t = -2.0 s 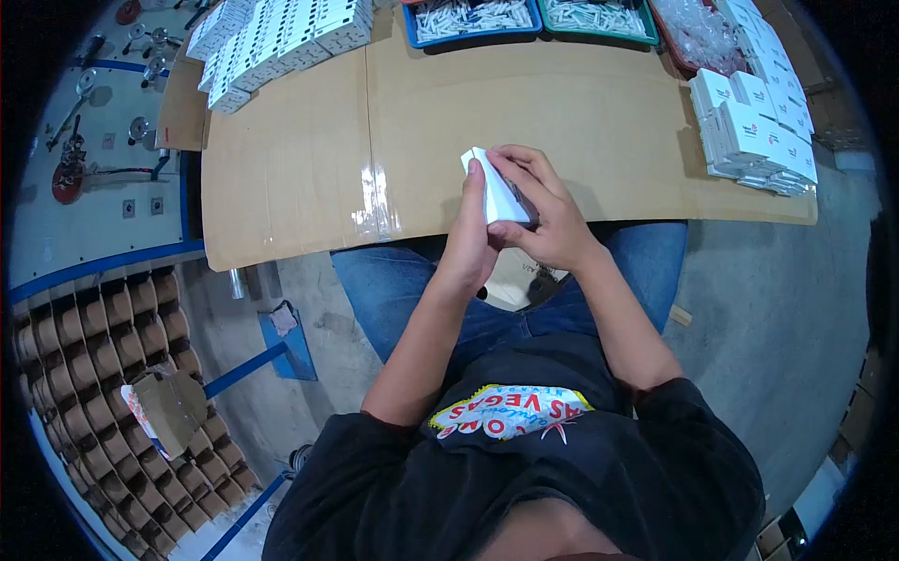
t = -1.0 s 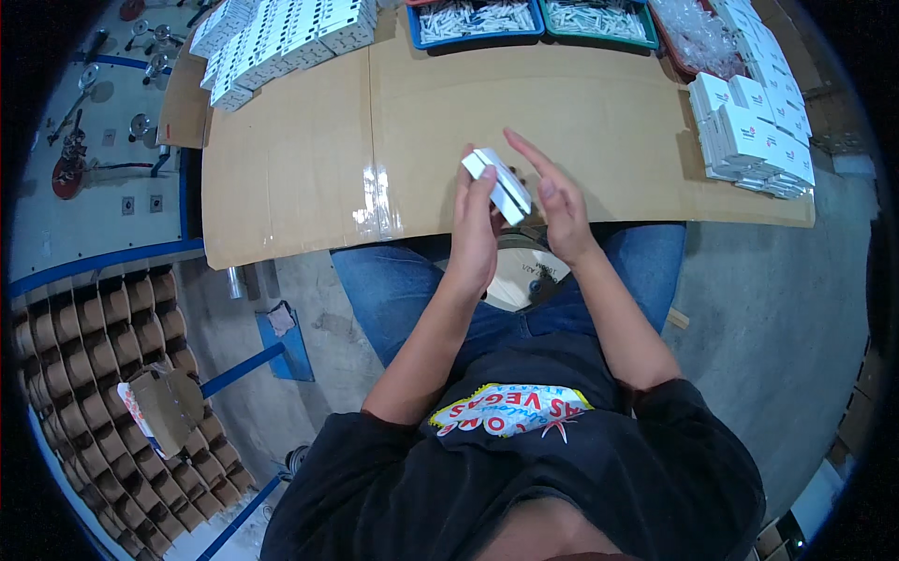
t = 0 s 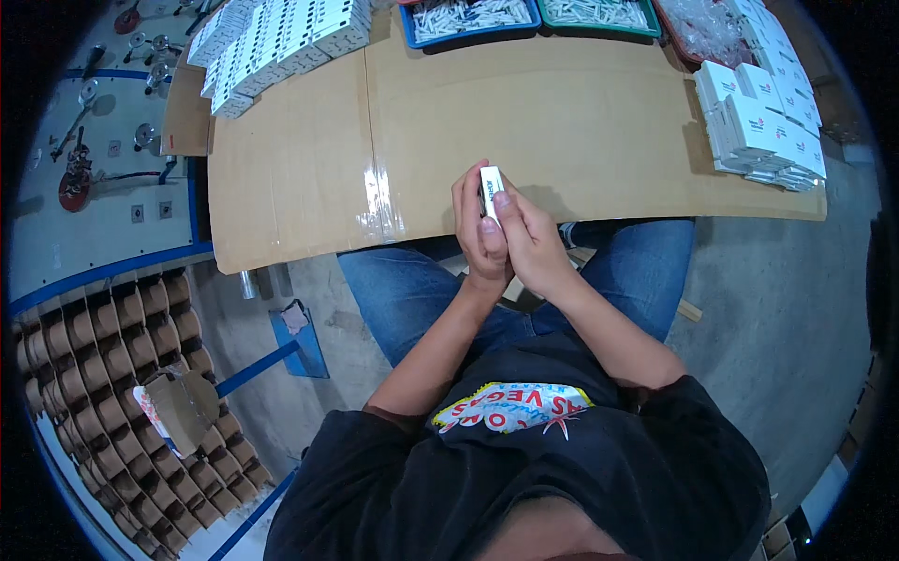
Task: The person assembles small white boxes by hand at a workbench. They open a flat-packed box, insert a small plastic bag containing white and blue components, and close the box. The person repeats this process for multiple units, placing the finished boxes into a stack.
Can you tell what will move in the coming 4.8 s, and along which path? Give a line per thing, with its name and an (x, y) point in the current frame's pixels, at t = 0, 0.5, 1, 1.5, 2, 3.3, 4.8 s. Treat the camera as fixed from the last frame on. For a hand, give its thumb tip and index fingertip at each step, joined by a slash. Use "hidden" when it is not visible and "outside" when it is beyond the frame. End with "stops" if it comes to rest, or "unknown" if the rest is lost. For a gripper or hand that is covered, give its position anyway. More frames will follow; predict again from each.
white square plastic switch base: (492, 195) (493, 205) (508, 186) (516, 203) (518, 192) (479, 191) (496, 191)
white square cover plate: (506, 191) (505, 196) (525, 184) (530, 202) (532, 189) (495, 187) (500, 175)
left hand: (487, 216)/(479, 166) (511, 233)/(466, 161) (541, 233)/(474, 150) (549, 234)/(496, 166) (545, 224)/(509, 170) (454, 169)/(498, 159) (454, 159)/(506, 171)
right hand: (500, 196)/(490, 172) (506, 205)/(491, 170) (554, 171)/(527, 134) (535, 192)/(507, 145) (538, 205)/(522, 139) (488, 219)/(488, 160) (539, 152)/(505, 155)

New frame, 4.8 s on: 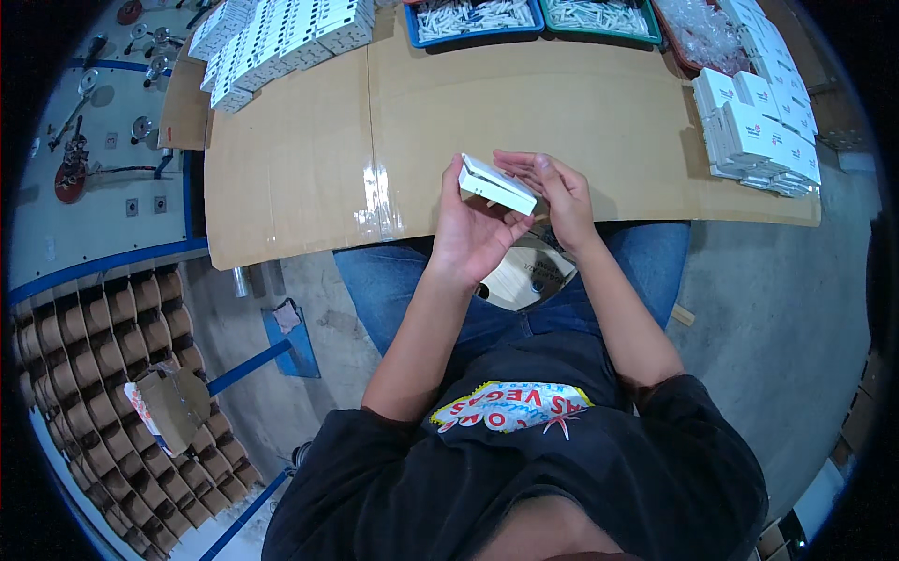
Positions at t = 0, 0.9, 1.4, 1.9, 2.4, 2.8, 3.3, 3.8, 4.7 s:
white square plastic switch base: (496, 191) (505, 181) (493, 193) (486, 200) (489, 213) (469, 220) (467, 168) (483, 152) (505, 142)
white square cover plate: (500, 175) (515, 176) hidden hidden hidden (490, 200) (545, 152) (564, 142) (583, 129)
left hand: (456, 158)/(507, 172) (521, 220)/(489, 142) (519, 223)/(483, 151) (487, 215)/(479, 165) (482, 238)/(477, 169) (447, 260)/(443, 168) (461, 168)/(435, 137) (495, 181)/(436, 132) (501, 177)/(456, 143)
right hand: (540, 154)/(506, 155) (510, 184)/(502, 153) (497, 180)/(487, 162) (499, 193)/(473, 194) (512, 198)/(481, 216) (495, 210)/(483, 171) (570, 139)/(552, 143) (572, 143)/(591, 123) (573, 146)/(588, 127)

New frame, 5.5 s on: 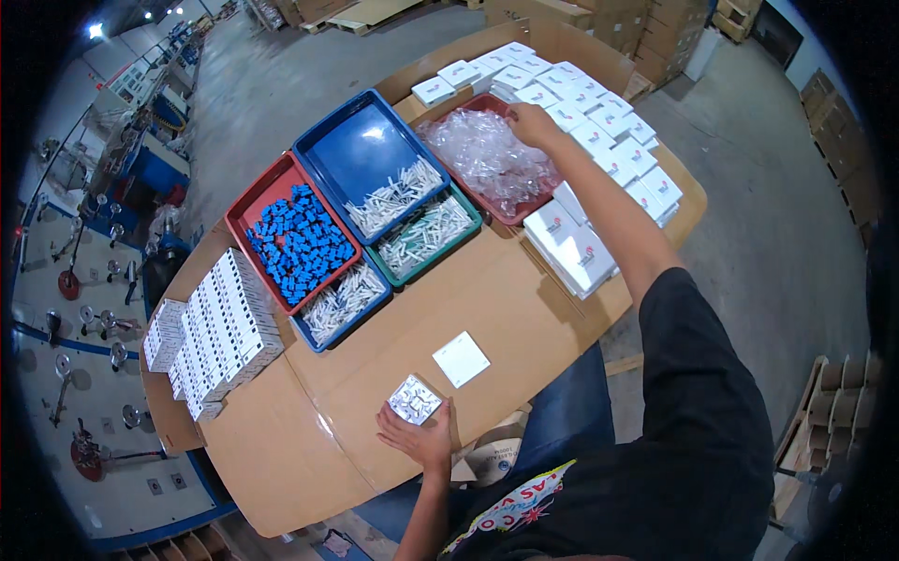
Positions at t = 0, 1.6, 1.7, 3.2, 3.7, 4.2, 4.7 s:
small clear plastic bag: hidden (481, 254) (483, 282) (395, 434) (391, 435) (385, 438) (366, 443)
left hand: (446, 405)/(384, 405) (422, 404)/(413, 394) (434, 395)/(431, 385) (376, 437)/(380, 433) (374, 440)/(376, 437) (372, 443)/(375, 440) (352, 449)/(356, 445)
right hand: (509, 120)/(508, 116) (496, 231)/(485, 219) (498, 270)/(488, 259) (411, 426)/(405, 418) (408, 414)/(402, 405) (414, 406)/(412, 406) (421, 422)/(417, 418)

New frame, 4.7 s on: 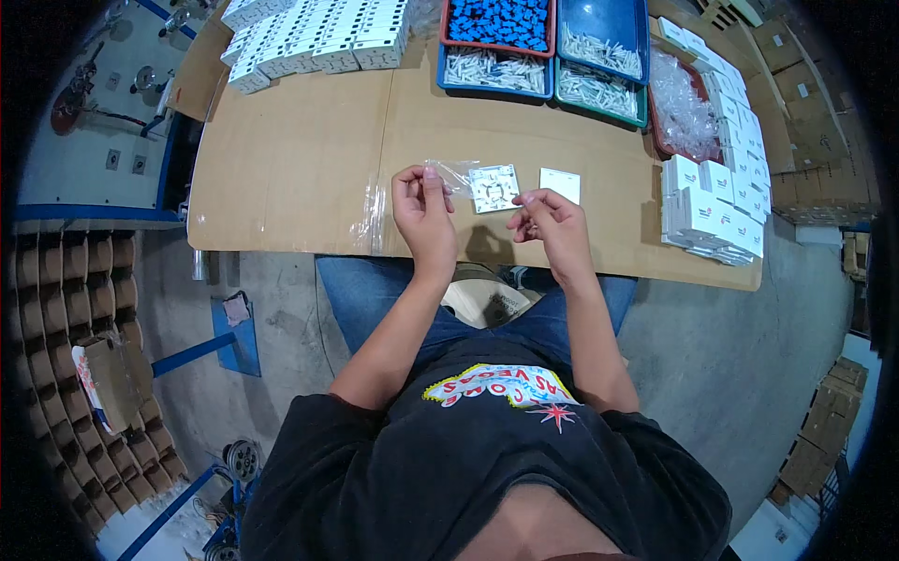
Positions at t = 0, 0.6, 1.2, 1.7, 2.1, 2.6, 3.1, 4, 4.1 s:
small clear plastic bag: (451, 177) (496, 194) (510, 205) (502, 204) (503, 215) (481, 225) (478, 227) (491, 231) (489, 230)
left hand: (433, 170)/(435, 173) (467, 186)/(475, 188) (488, 206)/(490, 204) (500, 219)/(499, 215) (499, 226)/(494, 215) (492, 223)/(491, 218) (491, 225)/(486, 222) (483, 223)/(492, 231) (480, 221)/(490, 230)
right hand: (520, 200)/(511, 197) (520, 192)/(513, 194) (532, 202)/(532, 199) (509, 217)/(510, 207) (512, 216)/(508, 211) (508, 232)/(505, 223) (505, 238)/(497, 228) (508, 239)/(502, 238) (507, 239)/(501, 237)

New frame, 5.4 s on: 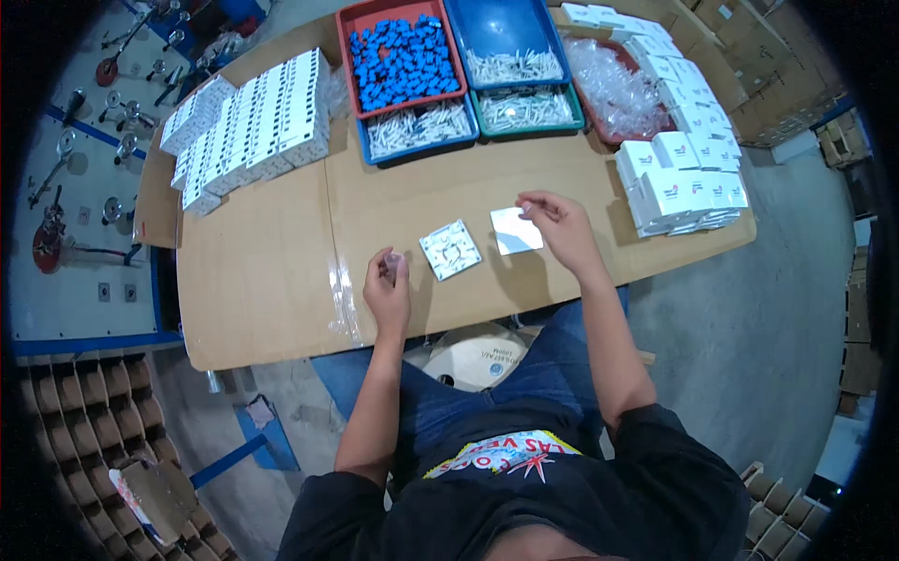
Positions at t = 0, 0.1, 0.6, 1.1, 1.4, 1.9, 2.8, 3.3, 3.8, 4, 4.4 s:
small clear plastic bag: (392, 264) (402, 264) (402, 269) (402, 268) (409, 265) (422, 259) (419, 264) (419, 261) (418, 260) (415, 261) (409, 259)
small white wall plug: hidden hidden hidden (551, 92) (508, 144) (435, 246) hidden hidden hidden hidden hidden
left hand: (406, 260)/(394, 249) (408, 261)/(394, 250) (414, 265)/(398, 255) (416, 264)/(398, 253) (420, 264)/(402, 246) (434, 267)/(417, 244) (434, 269)/(420, 247) (433, 268)/(418, 250) (429, 268)/(418, 247) (429, 268)/(418, 248) (424, 257)/(407, 244)
right hand: (525, 206)/(520, 199) (539, 172)/(536, 163) (547, 114)/(541, 103) (546, 93)/(548, 89) (508, 150)/(510, 145) (437, 245)/(437, 238) (417, 259)/(424, 258) (413, 257)/(420, 259) (411, 259)/(416, 256) (408, 262)/(415, 256) (439, 187)/(438, 185)

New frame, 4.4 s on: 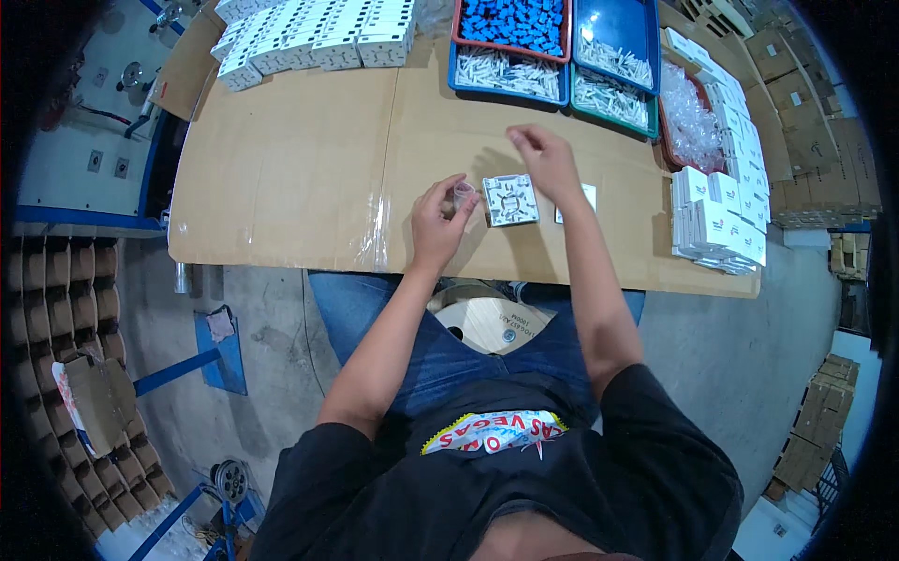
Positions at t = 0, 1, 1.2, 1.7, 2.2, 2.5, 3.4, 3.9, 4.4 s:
small white wall plug: hidden (534, 93) (504, 158) (476, 186) hidden hidden hidden hidden hidden
small white wall plug: hidden hidden hidden hidden hidden hidden hidden (604, 112) (479, 191)
right hand: (517, 135)/(512, 134) (535, 91)/(534, 90) (507, 155)/(506, 149) (481, 188)/(481, 186) (470, 192)/(467, 195) (466, 196)/(468, 199) (602, 103)/(603, 97) (600, 105)/(601, 98) (485, 195)/(487, 188)

